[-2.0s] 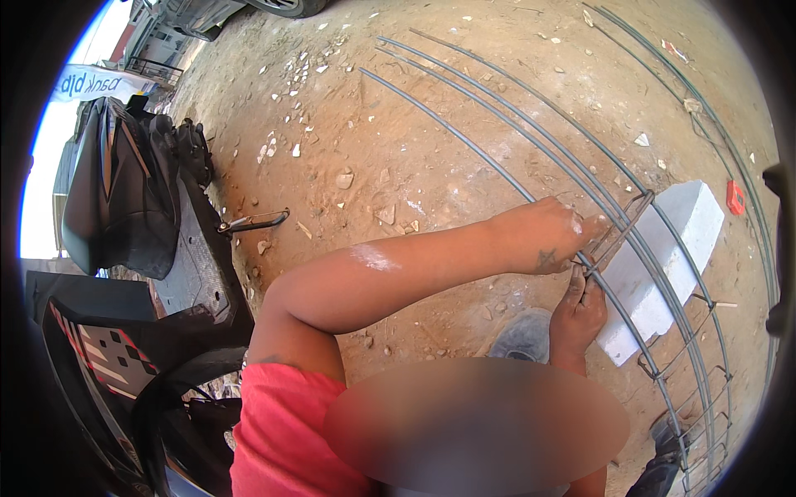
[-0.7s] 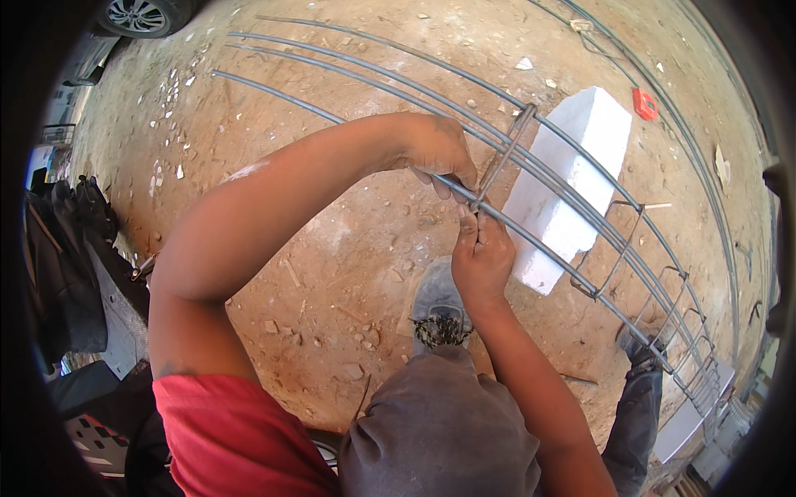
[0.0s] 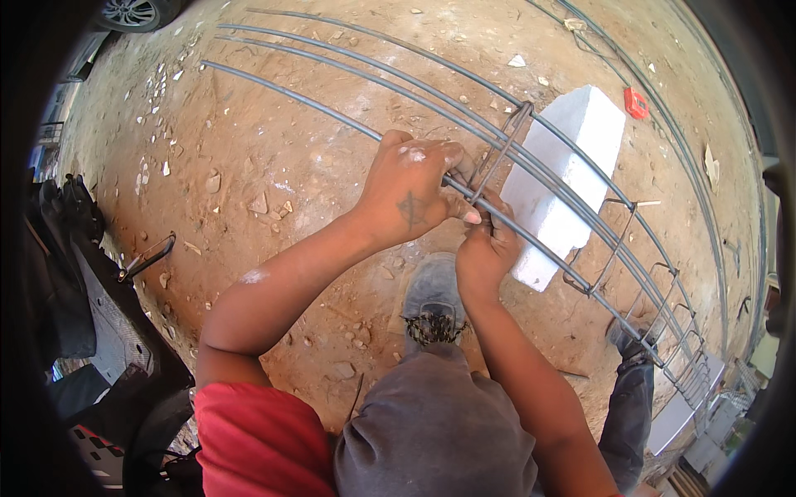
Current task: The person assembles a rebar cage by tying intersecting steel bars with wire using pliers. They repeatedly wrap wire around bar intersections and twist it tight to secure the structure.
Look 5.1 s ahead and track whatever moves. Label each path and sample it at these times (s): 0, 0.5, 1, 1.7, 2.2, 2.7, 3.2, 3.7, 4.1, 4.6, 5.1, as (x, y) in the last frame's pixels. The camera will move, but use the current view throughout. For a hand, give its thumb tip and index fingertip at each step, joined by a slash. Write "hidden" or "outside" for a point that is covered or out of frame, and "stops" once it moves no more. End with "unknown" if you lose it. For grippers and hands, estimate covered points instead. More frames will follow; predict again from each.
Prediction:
long steel pincer pliers: (567, 373) (567, 373) (567, 373) (567, 373) (567, 373) (567, 373) (567, 373) (567, 373) (545, 375) stops
thin tie wire: (488, 219) (467, 232) (460, 245) (462, 275) (451, 232) (376, 256) (484, 308) (499, 271) stops
left hand: (473, 219)/(458, 184) (462, 221)/(463, 194) (470, 223)/(469, 192) (462, 253)/(469, 236) (434, 222)/(452, 227) (408, 181)/(424, 182) (546, 232)/(535, 206) (447, 222)/(445, 183) (452, 212)/(446, 191) (459, 213)/(443, 191) (467, 215)/(444, 190)
right hand: (478, 214)/(475, 193) (466, 260)/(467, 237) (492, 234)/(495, 201) (467, 231)/(477, 217) (466, 244)/(468, 219) (458, 273)/(465, 225) (436, 284)/(445, 260) (527, 355)/(530, 354) (533, 392)/(559, 371) (554, 385)/(563, 367) (559, 382)/(557, 370)

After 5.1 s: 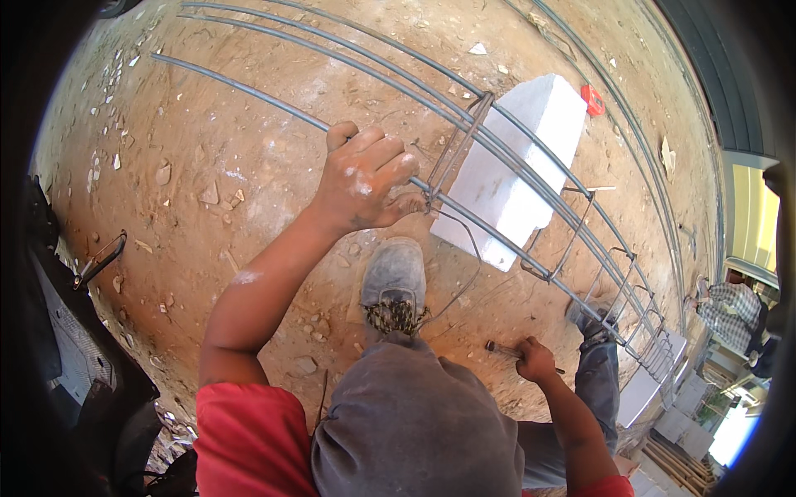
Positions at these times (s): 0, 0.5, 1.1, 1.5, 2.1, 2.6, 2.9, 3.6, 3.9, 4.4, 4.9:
long steel pincer pliers: (512, 353) (493, 364) (668, 297) (426, 281) (468, 271) (480, 256) (477, 250) (456, 256) (471, 261) (461, 259) (445, 267)
thin tie wire: (478, 255) (478, 255) (478, 255) (478, 255) (478, 255) (480, 200) (475, 192) (483, 244) (496, 234) (489, 247) (476, 277)
left hand: (429, 197)/(405, 172) (408, 194)/(405, 173) (416, 190)/(413, 171) (424, 189)/(417, 168) (418, 194)/(420, 170) (425, 201)/(422, 168) (422, 200)/(422, 167) (421, 196)/(422, 168) stops
right hand: (522, 362)/(519, 351) (492, 386)/(477, 367) (583, 374)/(609, 353) (445, 319)/(425, 293) (480, 324)/(468, 264) (496, 318)/(491, 261) (501, 300)/(508, 269) (450, 300)/(471, 260) (473, 314)/(493, 266) (456, 298)/(470, 259) (412, 299)/(421, 282)

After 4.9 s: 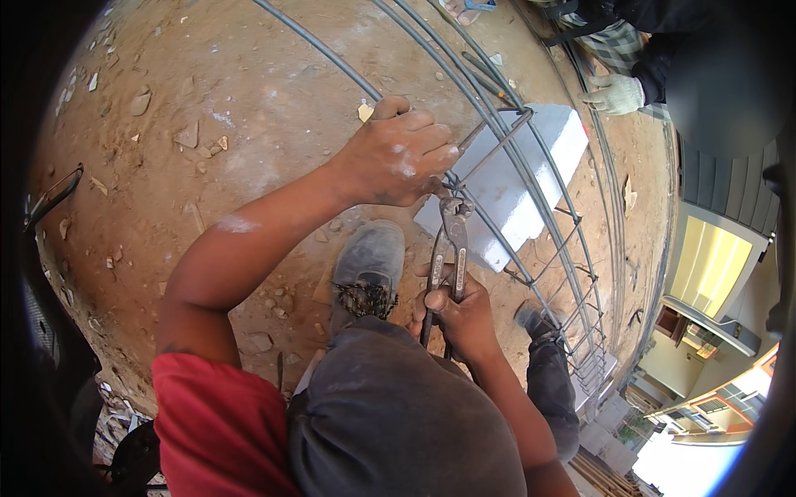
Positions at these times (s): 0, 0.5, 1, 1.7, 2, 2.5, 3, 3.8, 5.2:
long steel pincer pliers: (448, 258) (479, 266) (499, 254) (461, 273) (469, 278) (472, 271) (468, 269) (484, 273) (547, 218)
thin tie wire: (475, 273) (457, 298) (478, 276) (433, 282) (436, 294) (439, 286) (437, 285) (447, 285) hidden
left hand: (429, 181)/(445, 159) (426, 183)/(443, 161) (424, 181)/(445, 162) (427, 179)/(440, 160) (425, 177)/(442, 159) (426, 179)/(443, 159) (424, 178)/(442, 160) (425, 176)/(440, 163) (452, 187)/(450, 167)
right hand: (415, 286)/(414, 269) (480, 330)/(507, 278) (522, 311)/(518, 262) (461, 338)/(433, 308) (471, 342)/(455, 305) (488, 335)/(475, 285) (434, 335)/(456, 311) (454, 364)/(471, 302) (613, 275)/(604, 222)

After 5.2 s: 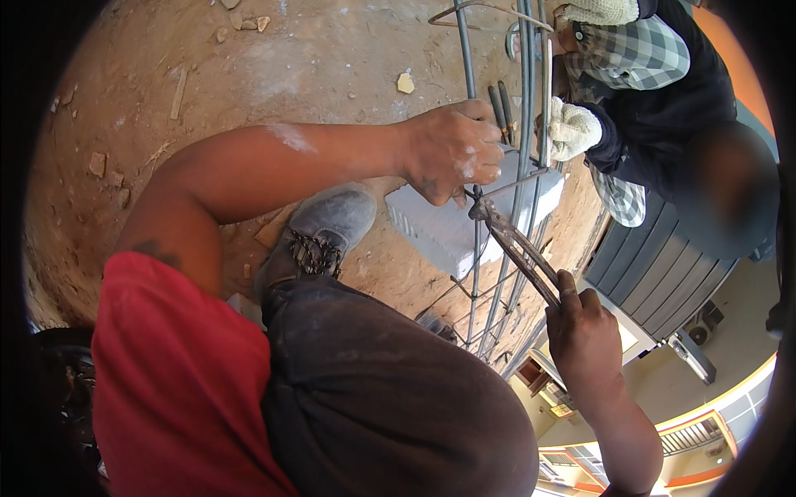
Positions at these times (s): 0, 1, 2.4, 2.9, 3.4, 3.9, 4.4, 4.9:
long steel pincer pliers: (520, 252) (505, 273) (414, 237) (404, 236) (419, 224) (411, 240) (384, 228) (375, 212)
thin tie wire: hidden (563, 318) (431, 276) (423, 278) (422, 280) (419, 286) (408, 310) (382, 311)
left hand: (454, 191)/(470, 176) (456, 196)/(473, 178) (455, 171)/(468, 171) (445, 170)/(467, 169) (463, 170)/(474, 171) (454, 176)/(476, 172) (417, 213)/(404, 196) (422, 224)/(411, 215)
right hand: (555, 314)/(564, 275) (514, 311)/(494, 323) (365, 242)/(366, 249) (358, 240)/(360, 249) (377, 227)/(383, 231) (345, 277)/(359, 272) (334, 280)/(345, 268) (307, 246)/(313, 233)

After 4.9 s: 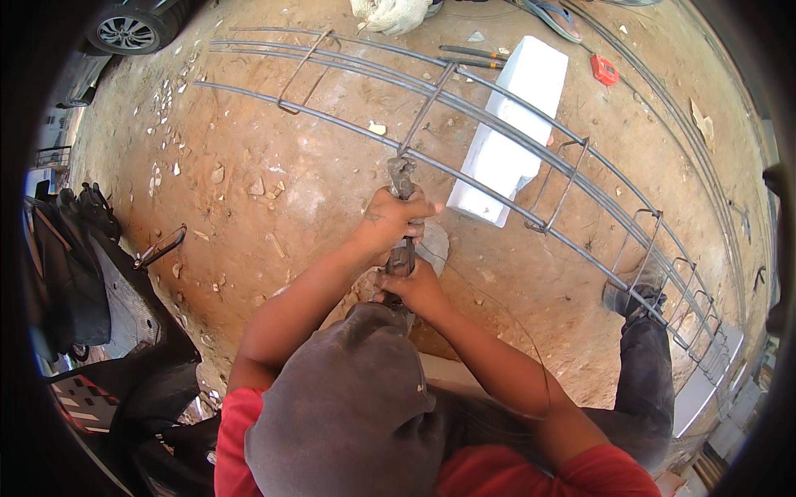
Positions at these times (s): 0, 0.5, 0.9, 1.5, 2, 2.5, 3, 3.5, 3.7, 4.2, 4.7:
long steel pincer pliers: (402, 226) (422, 232) (425, 243) (418, 236) (420, 206) (413, 231) (438, 233) (446, 219) (441, 218) (421, 229) (432, 236)
thin tie wire: (500, 304) (502, 270) hidden hidden hidden hidden hidden hidden hidden hidden hidden
left hand: (439, 206)/(414, 208) (450, 224)/(426, 211) (449, 225)/(421, 212) (426, 222)/(422, 207) (422, 207)/(412, 178) (441, 212)/(440, 213) (459, 203)/(448, 224) (461, 198)/(450, 211) (464, 201)/(449, 207) (437, 195)/(450, 199) (453, 197)/(445, 200)
right hand: (377, 279)/(388, 269) (422, 299)/(424, 272) (422, 313)/(424, 283) (401, 276)/(413, 272) (399, 240)/(408, 234) (398, 263)/(397, 271) (401, 293)/(445, 271) (422, 265)/(442, 255) (416, 267)/(427, 264) (396, 297)/(410, 297) (421, 295)/(417, 284)

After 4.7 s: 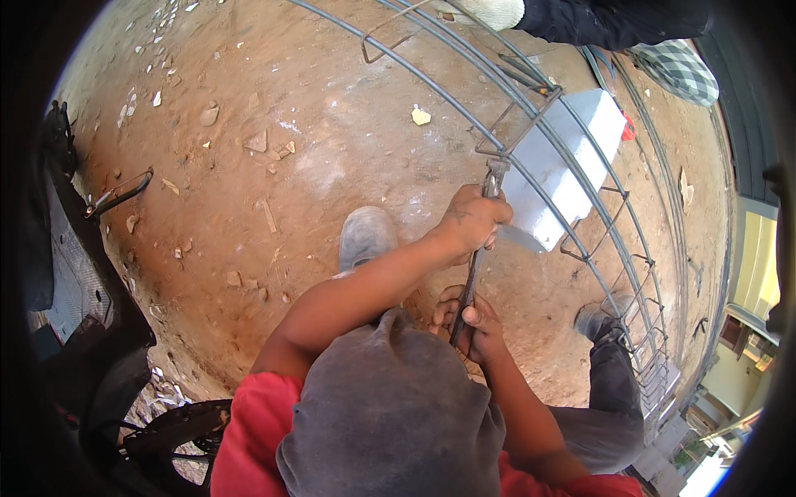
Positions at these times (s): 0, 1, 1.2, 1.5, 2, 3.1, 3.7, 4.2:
long steel pincer pliers: (479, 246) (490, 248) (486, 245) (489, 246) (489, 246) (484, 265) (603, 352) (747, 327)
left hand: (509, 214)/(501, 215) (517, 216)/(512, 226) (519, 213)/(513, 225) (528, 210)/(522, 219) (523, 214)/(506, 222) (524, 247)/(510, 247) (653, 369)/(627, 278) unknown
right hand: (461, 305)/(444, 289) (483, 309)/(451, 310) (440, 306)/(454, 308) (450, 321)/(458, 325) (452, 318)/(467, 299) (457, 355)/(452, 327) (565, 414)/(566, 403) (602, 459)/(597, 437)

